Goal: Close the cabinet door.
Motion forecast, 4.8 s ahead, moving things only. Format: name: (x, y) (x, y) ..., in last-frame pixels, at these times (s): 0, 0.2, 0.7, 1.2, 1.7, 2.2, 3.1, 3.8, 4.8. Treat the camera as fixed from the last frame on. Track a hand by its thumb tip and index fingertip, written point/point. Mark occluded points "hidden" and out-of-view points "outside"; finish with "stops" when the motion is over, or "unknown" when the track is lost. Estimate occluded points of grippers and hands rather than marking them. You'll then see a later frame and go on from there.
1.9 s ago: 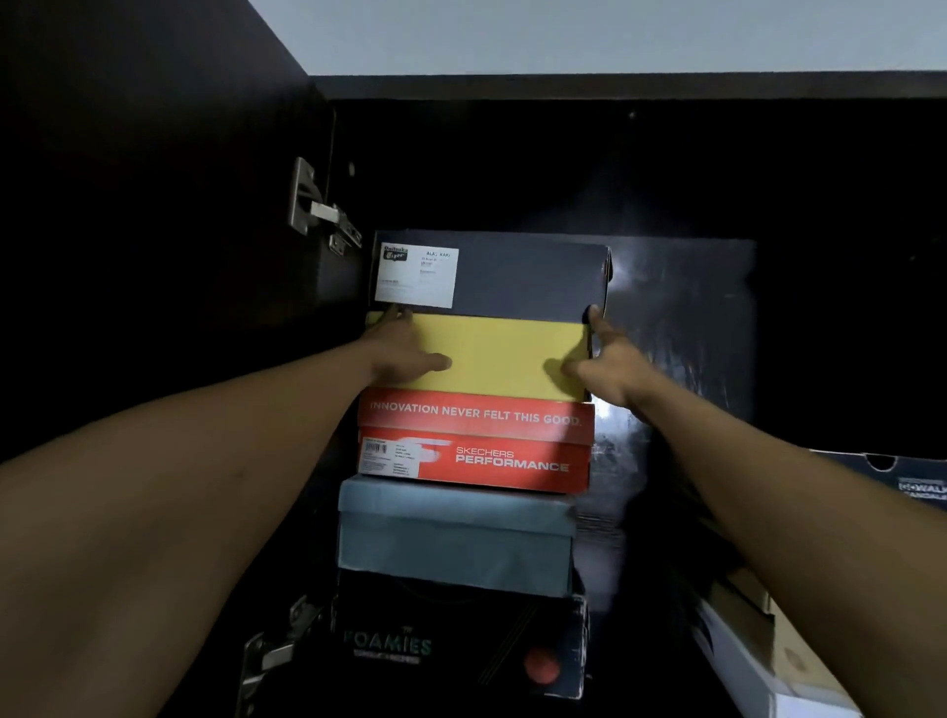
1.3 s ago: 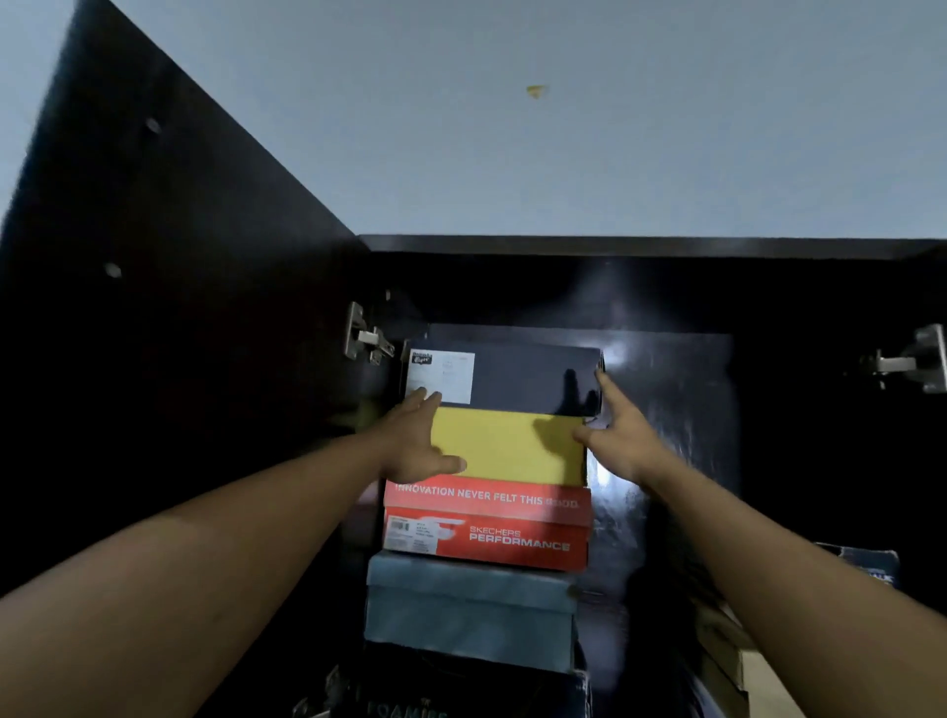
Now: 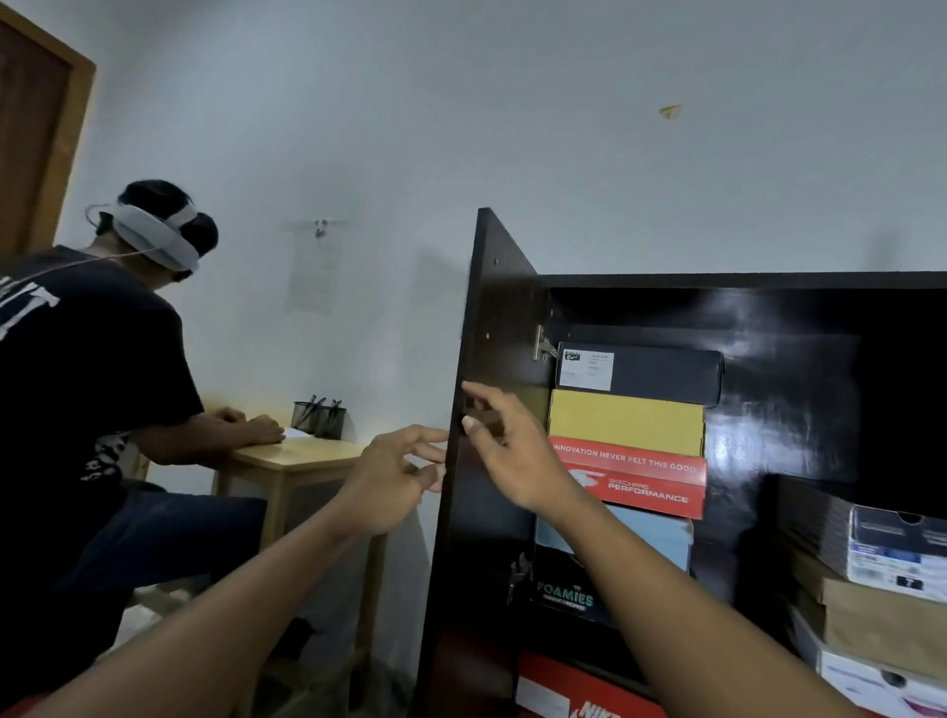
dark cabinet door: (485, 496) (526, 496) (611, 513) (617, 494) (650, 506) stops
dark cabinet door: outside outside outside outside outside outside (883, 586) (863, 523) outside
left hand: (435, 465)/(453, 435) (519, 485)/(522, 455) (685, 515)/(654, 453) (614, 531)/(642, 471) (656, 548)/(658, 479) outside (853, 550)/(858, 450) (737, 589)/(723, 496) outside
right hand: (469, 416)/(464, 377) (531, 421)/(527, 381) (691, 481)/(696, 424) (686, 535)/(698, 472) (736, 555)/(735, 502) outside (843, 700)/(857, 611) (775, 669)/(781, 589) outside

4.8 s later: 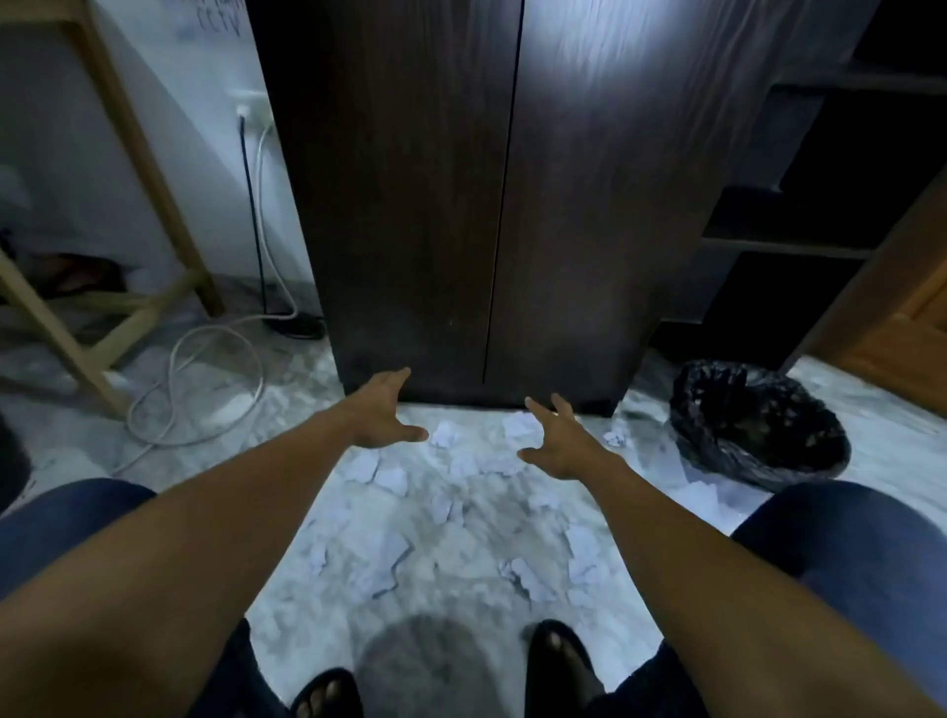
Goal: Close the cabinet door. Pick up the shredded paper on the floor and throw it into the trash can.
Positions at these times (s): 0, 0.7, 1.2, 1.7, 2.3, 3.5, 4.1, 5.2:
bunch of paper scraps: (370, 511) (370, 511) (370, 511) (370, 511) (370, 511) (400, 490) (404, 492) (394, 465)
bunch of paper scraps: (466, 489) (466, 489) (466, 489) (466, 489) (466, 489) (433, 485) stops
left hand: (427, 432)/(401, 366) (403, 601)/(376, 567) (419, 593)/(396, 554) (422, 584)/(398, 550) (354, 532)/(297, 520) (402, 508)/(403, 491) (425, 515)/(401, 500) (396, 470)/(389, 471)
right hand: (518, 454)/(530, 399) (548, 584)/(571, 578) (579, 595)/(581, 603) (573, 624)/(584, 629) (484, 552)/(516, 496) (437, 532)/(426, 487) (450, 488)/(449, 495) (438, 479)/(441, 478)

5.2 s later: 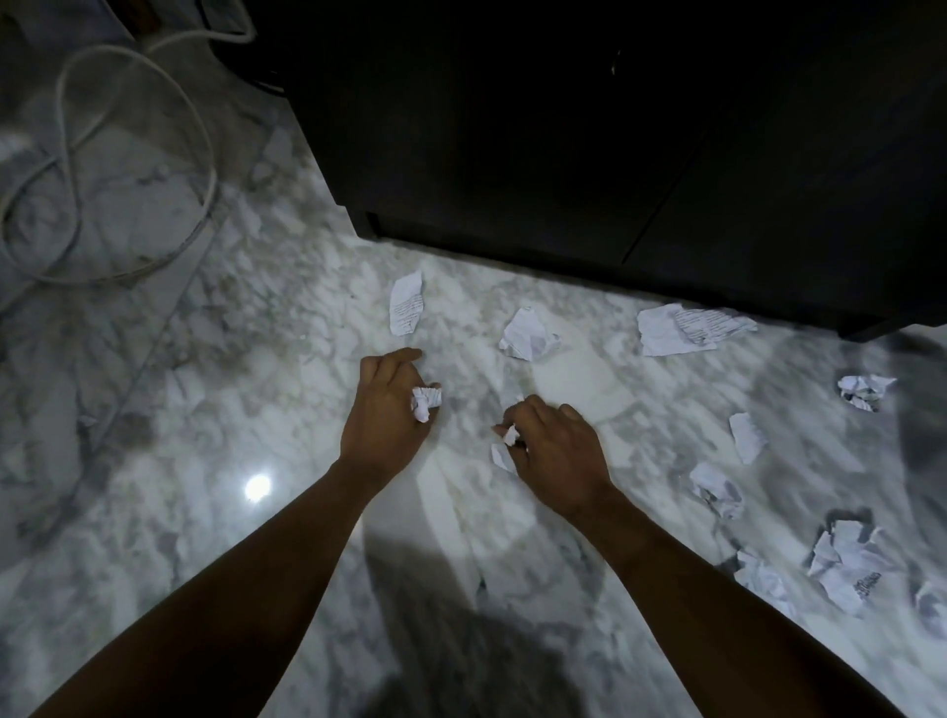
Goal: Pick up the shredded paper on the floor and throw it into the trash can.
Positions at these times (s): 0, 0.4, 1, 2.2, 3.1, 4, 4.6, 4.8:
bunch of paper scraps: (425, 401) (427, 366) (438, 339) (437, 406) (679, 505) outside outside outside
bunch of paper scraps: (509, 441) (530, 326) (515, 355) (522, 398) outside outside outside outside
left hand: (432, 391)/(420, 391) (427, 361)/(417, 295) (448, 328)/(429, 309) (454, 390)/(451, 376) (815, 581)/(784, 541) outside outside outside
right hand: (506, 425)/(512, 422) (537, 327)/(527, 312) (477, 365)/(515, 339) (508, 378)/(526, 393) outside outside unknown

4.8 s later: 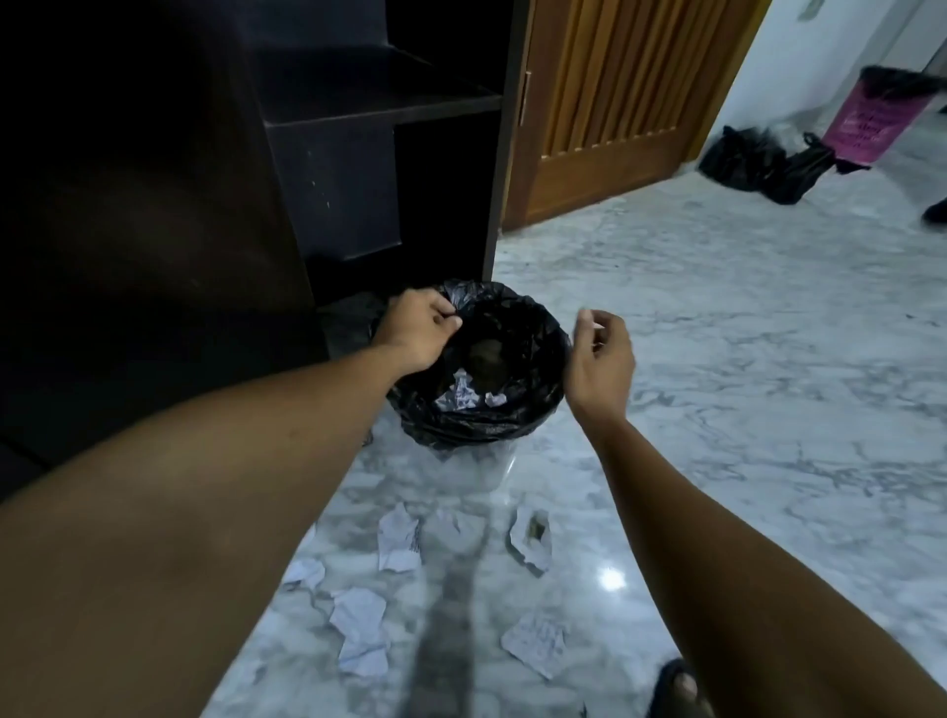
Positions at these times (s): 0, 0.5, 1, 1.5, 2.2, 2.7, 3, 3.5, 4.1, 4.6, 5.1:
bunch of paper scraps: (357, 619) (357, 619) (337, 600) (294, 537) (306, 567) (316, 575) (332, 581) (335, 580) (336, 577) (339, 573) (320, 597)
bunch of paper scraps: (496, 536) (496, 536) (477, 538) (372, 550) (403, 587) (405, 615) (403, 615) (414, 591) (405, 612) (437, 595) (434, 599)
left hand: (456, 317)/(451, 315) (360, 480)/(350, 493) (365, 628)/(325, 559) (317, 571)/(277, 480) (362, 632)/(337, 571) (364, 627)/(332, 555) (355, 623)/(354, 593) (334, 612)/(327, 599) (326, 633)/(357, 576) (356, 607)/(335, 611) (358, 604)/(340, 596)
right hand: (587, 308)/(581, 317) (517, 634)/(552, 553) (439, 626)/(461, 530) (341, 570)/(346, 485) (382, 593)/(382, 545) (386, 659)/(369, 558) (382, 618)/(369, 578) (411, 584)/(394, 549) (385, 626)/(375, 593) (404, 587)/(405, 578) (397, 579)/(412, 580)

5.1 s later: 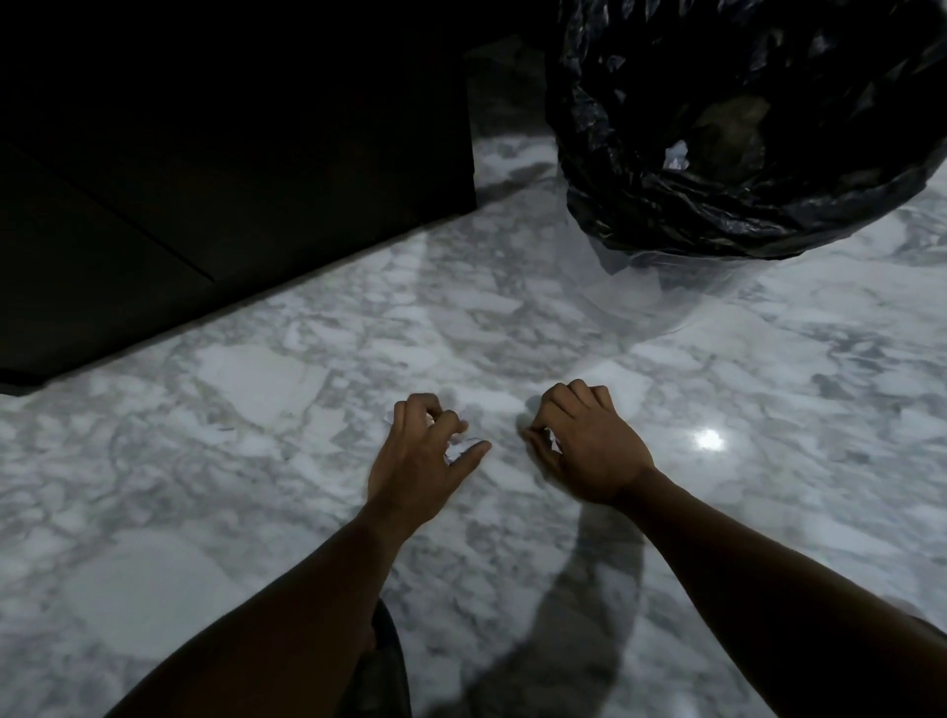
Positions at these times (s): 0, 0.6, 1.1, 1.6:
bunch of paper scraps: (441, 429) (438, 432) (453, 446) (537, 170)
bunch of paper scraps: (550, 440) (563, 432) (563, 454) outside
left hand: (482, 443)/(461, 429) (441, 413)/(447, 392) (471, 437)/(470, 443) (584, 161)/(585, 191)
right hand: (529, 427)/(547, 432) (540, 407)/(542, 409) (530, 441)/(543, 459) (901, 2)/(917, 38)

